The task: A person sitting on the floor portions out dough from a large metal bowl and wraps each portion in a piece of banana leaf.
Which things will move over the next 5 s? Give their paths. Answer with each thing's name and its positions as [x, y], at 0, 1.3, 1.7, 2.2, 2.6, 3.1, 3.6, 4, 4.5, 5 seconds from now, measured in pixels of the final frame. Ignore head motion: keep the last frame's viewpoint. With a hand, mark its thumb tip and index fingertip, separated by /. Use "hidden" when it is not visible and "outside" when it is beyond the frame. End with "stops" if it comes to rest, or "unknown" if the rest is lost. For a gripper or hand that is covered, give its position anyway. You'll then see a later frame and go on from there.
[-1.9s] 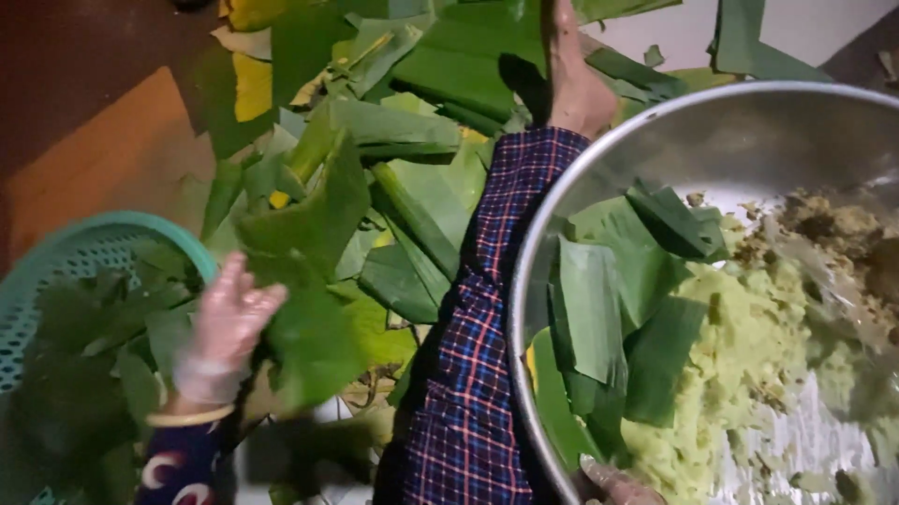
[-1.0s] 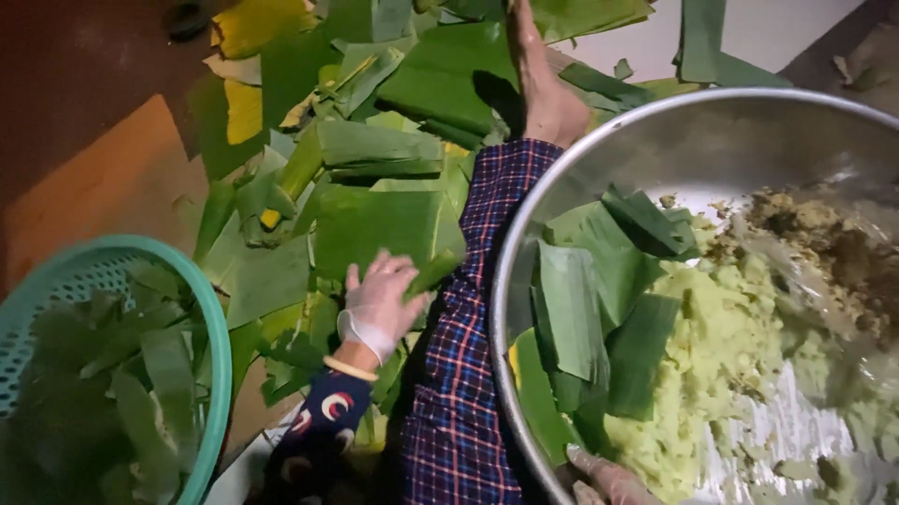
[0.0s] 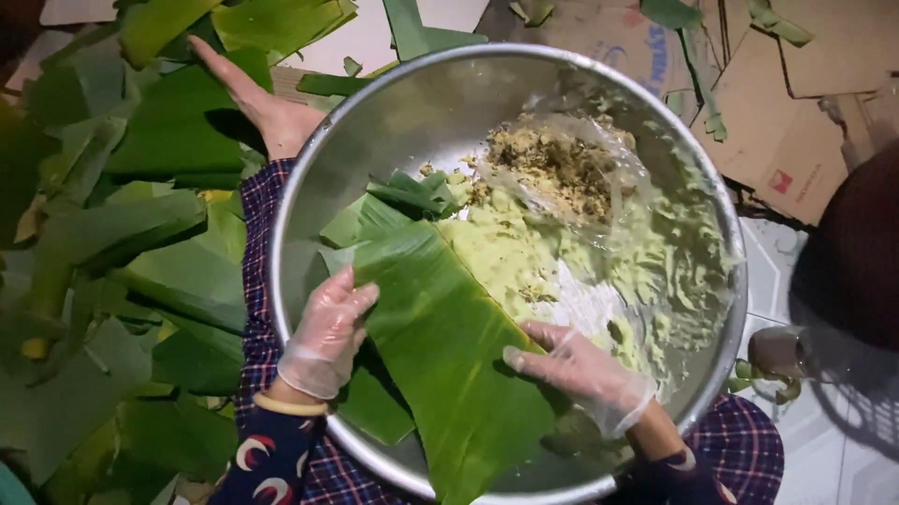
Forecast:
banana leaf wrapper piece: [449, 358] [403, 326] [379, 287] [398, 280] stops
large torn banana leaf piece: hidden [232, 270] [184, 303] stops
portion of pale green dough: hidden hidden hidden [486, 400] [481, 436] [469, 463] [437, 372] [448, 381] [416, 366] [431, 366]
left hand: [384, 286]/[381, 251] [368, 365]/[364, 324] [363, 341]/[351, 313] [376, 378]/[382, 334] [459, 357]/[469, 334] [436, 351]/[444, 319] [432, 362]/[432, 353] [449, 342]/[458, 329] [373, 372]/[433, 324] [446, 362]/[448, 323]
right hand: [482, 361]/[499, 331] [238, 344]/[234, 232] [453, 307]/[449, 270] [493, 357]/[473, 379] [486, 458]/[487, 449] [460, 458]/[464, 476] [430, 391]/[415, 383] [455, 375]/[438, 351] [420, 378]/[420, 375] [449, 370]/[432, 355]

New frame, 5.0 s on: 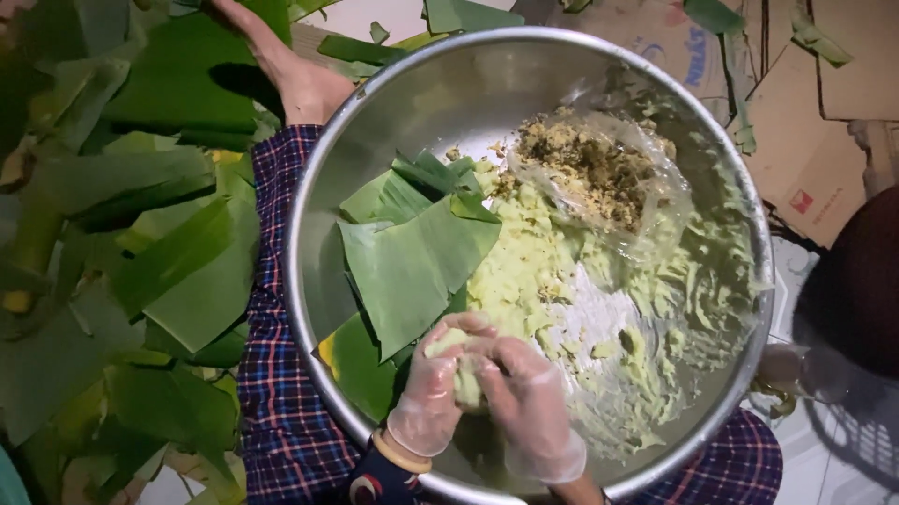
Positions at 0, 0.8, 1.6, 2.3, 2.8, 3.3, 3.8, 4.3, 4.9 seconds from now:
portion of pale green dough: [458, 365] [469, 385] [467, 374] [443, 366] [472, 368] [477, 338] [463, 336] [479, 362] [504, 347]
pinch of brown filling: hidden hidden hidden hidden [596, 177] [583, 254] hidden hidden hidden
left hand: [472, 361]/[475, 321] [486, 363]/[506, 303] [455, 363]/[489, 325] [446, 347]/[470, 334] [487, 397]/[480, 341] [456, 328]/[476, 303] [455, 336]/[470, 292] [415, 323]/[443, 270] [493, 363]/[468, 293]
right hand: [479, 372]/[463, 355] [454, 386]/[469, 320] [470, 363]/[465, 379] [587, 316]/[566, 313] [601, 194]/[602, 195] [579, 261]/[574, 253] [471, 345]/[450, 331] [496, 359]/[496, 318] [507, 344]/[504, 317]

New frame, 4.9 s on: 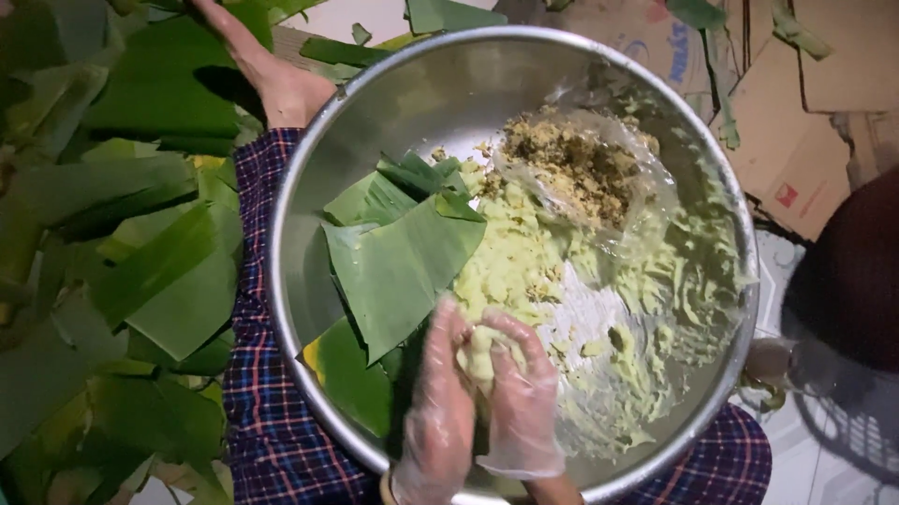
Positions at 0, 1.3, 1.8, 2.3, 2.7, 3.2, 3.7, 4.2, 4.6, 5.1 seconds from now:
banana leaf wrapper piece: [405, 268] [405, 268] [451, 240] [460, 381] [413, 362] [430, 335] [422, 370] [449, 355] [445, 349] [436, 352]
portion of pale green dough: [487, 356] [420, 384] [538, 389] [501, 368] [415, 373] [416, 342] [407, 357] [438, 366] [427, 358] [426, 359]
left hand: [474, 374]/[450, 303] [403, 341]/[438, 325] [450, 236]/[445, 245] [458, 422]/[433, 408] [366, 362]/[407, 301] [418, 368]/[380, 318] [424, 381]/[403, 325] [418, 357]/[409, 307] [421, 369]/[392, 320] [420, 364]/[394, 332]
right hand: [492, 352]/[489, 325] [547, 357]/[539, 319] [548, 350]/[529, 332] [499, 364]/[520, 318] [419, 404]/[430, 338] [436, 424]/[415, 372] [424, 347]/[403, 322] [442, 443]/[431, 400] [455, 417]/[433, 360] [445, 409]/[409, 346]

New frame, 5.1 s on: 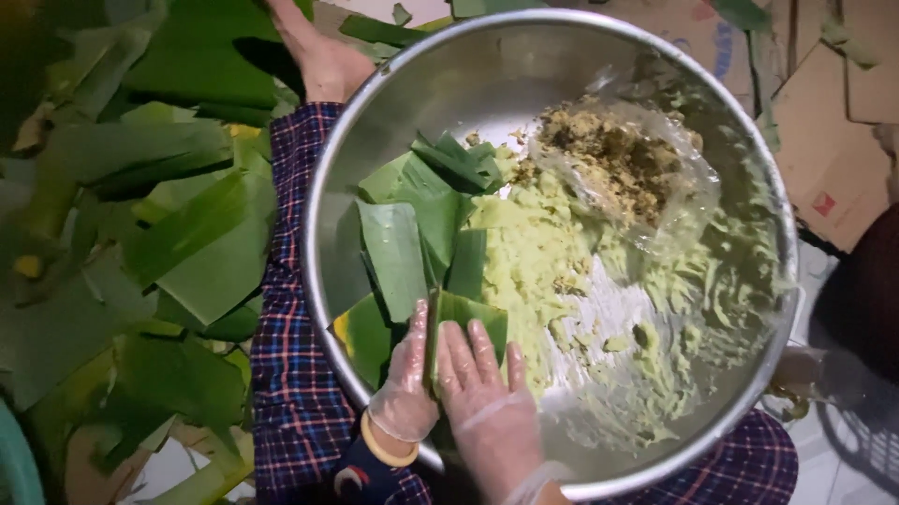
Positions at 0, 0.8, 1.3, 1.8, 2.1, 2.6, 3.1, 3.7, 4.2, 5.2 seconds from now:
banana leaf wrapper piece: [461, 344] [473, 364] [449, 347] [452, 356] [455, 354] [453, 355] [449, 346] [443, 350] stops
portion of pale green dough: [452, 351] [452, 353] [432, 356] [434, 355] [433, 347] [436, 351] stops
small banana leaf strip: hidden [672, 281] [486, 244] stops
left hand: [444, 356]/[423, 321] [447, 329]/[467, 293] [440, 363]/[415, 313] [440, 358]/[414, 306] [433, 370]/[413, 300] [433, 374]/[417, 305] [436, 359]/[426, 314] [435, 371]/[429, 314] [432, 362]/[427, 313] [428, 361]/[424, 311]
right hand: [469, 401]/[438, 336] [672, 313]/[696, 254] [439, 381]/[433, 325] [465, 365]/[461, 353] [502, 362]/[500, 368] [467, 373]/[462, 358] [449, 376]/[444, 336] stops

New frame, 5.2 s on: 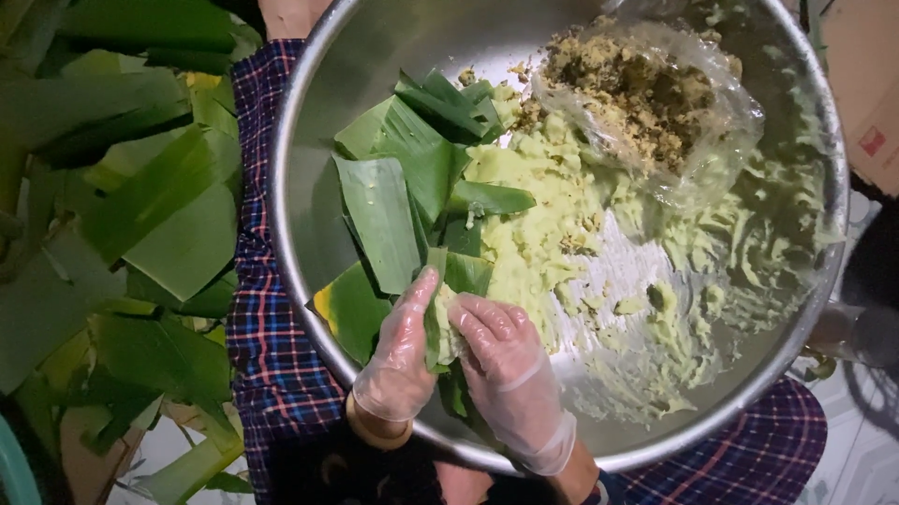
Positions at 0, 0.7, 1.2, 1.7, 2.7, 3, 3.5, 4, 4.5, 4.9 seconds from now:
left hand: [437, 327]/[431, 273] [439, 347]/[427, 285] [430, 349]/[428, 287] [435, 330]/[427, 285] [440, 332]/[428, 287] [436, 336]/[429, 288] [441, 340]/[430, 289] [441, 337]/[430, 289] stops

